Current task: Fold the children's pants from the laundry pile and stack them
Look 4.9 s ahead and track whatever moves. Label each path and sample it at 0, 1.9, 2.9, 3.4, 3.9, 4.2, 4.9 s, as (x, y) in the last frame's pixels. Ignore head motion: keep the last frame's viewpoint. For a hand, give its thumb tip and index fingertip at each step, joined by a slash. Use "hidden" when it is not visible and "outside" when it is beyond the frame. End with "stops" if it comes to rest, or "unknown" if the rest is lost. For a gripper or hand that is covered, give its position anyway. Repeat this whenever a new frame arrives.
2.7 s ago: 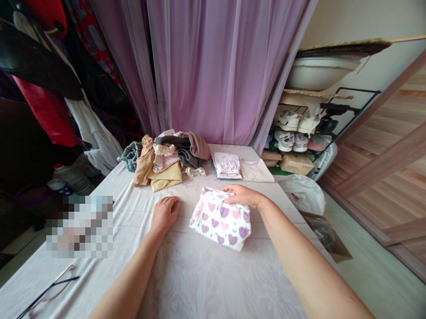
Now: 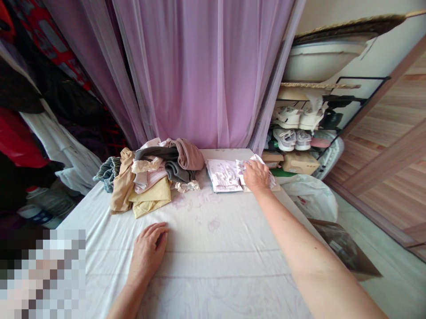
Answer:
right hand: (246, 171)/(244, 164) (253, 171)/(249, 173) (249, 175)/(246, 174) (233, 211)/(227, 208) (236, 233)/(229, 228) (235, 234)/(229, 230) (236, 236)/(230, 232)

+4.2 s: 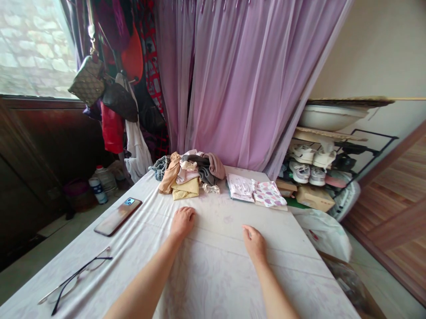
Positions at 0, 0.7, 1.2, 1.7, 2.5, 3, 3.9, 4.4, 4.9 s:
gray pants with lace cuffs: (203, 170) (203, 170) (203, 170) (203, 170) (203, 170) (203, 170) (217, 180) (219, 195) (216, 197)
left hand: (192, 216)/(196, 216) (192, 216)/(196, 215) (192, 215)/(195, 215) (192, 215)/(195, 215) (192, 206)/(195, 207) (204, 180)/(202, 182) (233, 169)/(232, 166) (236, 215)/(239, 215) (215, 221)/(219, 212)
right hand: (245, 229)/(239, 228) (245, 230)/(240, 229) (246, 230)/(240, 229) (248, 230)/(242, 229) (247, 230)/(241, 229) (247, 229)/(241, 229) (249, 229)/(244, 226) (251, 228)/(249, 222) (222, 220)/(236, 208)

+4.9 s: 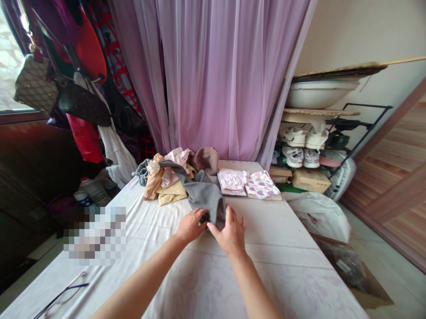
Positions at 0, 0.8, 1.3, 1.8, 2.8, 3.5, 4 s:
gray pants with lace cuffs: (205, 197) (218, 207) (223, 211) (216, 203) (210, 221) (211, 219) (207, 217)
left hand: (205, 223)/(208, 212) (186, 205)/(179, 186) (196, 202)/(205, 191) (186, 196)/(192, 193) (165, 197)/(163, 189) (188, 222)/(189, 218) (193, 238)/(195, 240)
right hand: (211, 222)/(225, 206) (262, 227)/(261, 215) (277, 233)/(279, 222) (278, 223)/(271, 215) (267, 228)/(269, 212) (272, 232)/(276, 223) (279, 235)/(279, 227)

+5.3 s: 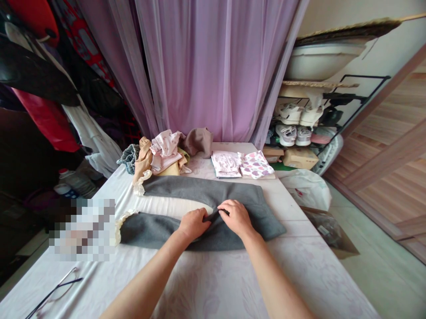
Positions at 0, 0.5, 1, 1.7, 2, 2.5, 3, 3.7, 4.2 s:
left hand: (206, 223)/(206, 219) (212, 217)/(211, 214) (213, 208)/(209, 218) (207, 206)/(203, 207) (168, 186)/(165, 178) (149, 181)/(142, 180) (143, 177)/(138, 174) (199, 210)/(205, 202) (211, 220)/(210, 218)
right hand: (222, 209)/(217, 209) (222, 213)/(214, 209) (222, 223)/(220, 223) (235, 213)/(228, 210) (264, 194)/(261, 193) (258, 196)/(255, 199) (261, 194)/(258, 195) (260, 195)/(263, 193) (237, 225)/(234, 221)

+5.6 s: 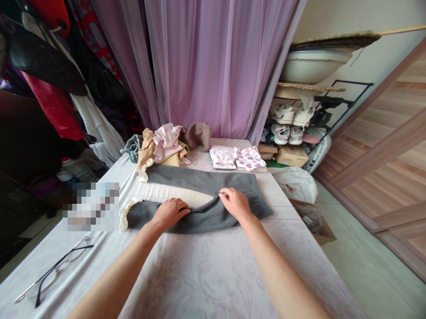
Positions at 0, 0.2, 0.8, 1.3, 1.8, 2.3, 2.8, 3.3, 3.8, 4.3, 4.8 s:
gray pants with lace cuffs: (213, 202) (210, 204) (207, 200) (202, 200) (203, 200) (205, 199) (206, 200) (203, 193) (205, 182) (204, 183) (206, 153)
left hand: (189, 209)/(188, 212) (189, 207)/(185, 213) (185, 211)/(181, 209) (161, 204)/(156, 209) (184, 206)/(188, 202) (204, 231)/(210, 215) (203, 224)/(212, 218) (177, 198)/(181, 198) (182, 170)/(180, 171) (163, 177)/(161, 175) (149, 152)/(148, 150)
right hand: (221, 195)/(219, 194) (210, 194)/(210, 191) (216, 193)/(212, 194) (221, 208)/(217, 209) (213, 225)/(210, 218) (214, 224)/(211, 222) (260, 218)/(248, 205) (266, 205)/(258, 200) (249, 178)/(247, 175) (252, 184)/(247, 178) (266, 161)/(265, 156)

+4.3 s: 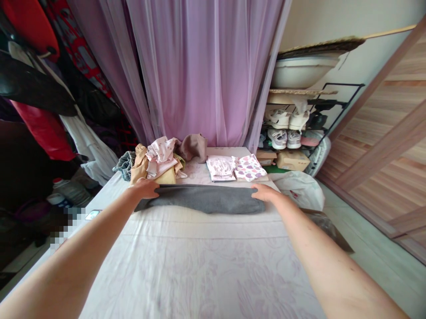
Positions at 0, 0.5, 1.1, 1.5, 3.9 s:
gray pants with lace cuffs: (203, 198) (201, 167) (206, 211) (206, 215) (211, 216)
left hand: (158, 195)/(156, 193) (140, 171)/(140, 168) (138, 216)/(141, 216) (137, 219)/(145, 218) unknown
right hand: (254, 196)/(248, 189) (267, 172)/(265, 166) (280, 225)/(272, 216) (281, 225)/(273, 217) (251, 211)/(249, 214)

